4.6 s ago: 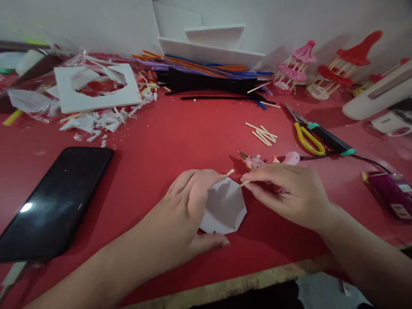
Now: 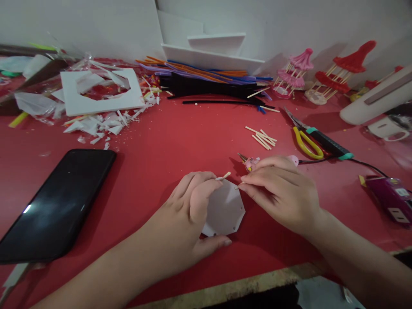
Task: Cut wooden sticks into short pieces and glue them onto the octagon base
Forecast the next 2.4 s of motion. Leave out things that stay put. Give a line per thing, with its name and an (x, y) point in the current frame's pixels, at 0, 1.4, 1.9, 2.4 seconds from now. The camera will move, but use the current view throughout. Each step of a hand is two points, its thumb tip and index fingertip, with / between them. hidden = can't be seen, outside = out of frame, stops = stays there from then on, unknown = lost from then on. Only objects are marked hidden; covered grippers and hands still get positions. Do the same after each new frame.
left hand: (225, 233)/(224, 187) (227, 238)/(224, 187) (227, 235)/(225, 186) (230, 242)/(223, 184)
right hand: (243, 184)/(243, 185) (245, 187)/(243, 187) (262, 177)/(254, 167) (295, 167)/(280, 165)

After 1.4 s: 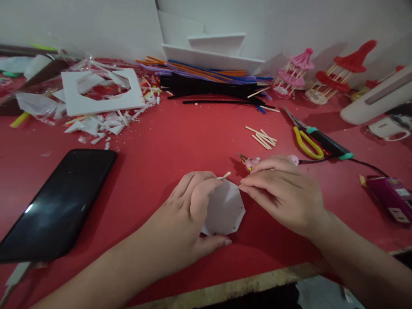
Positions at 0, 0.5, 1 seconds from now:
right hand: (245, 187)/(243, 187) (262, 177)/(254, 167) (295, 167)/(280, 165)

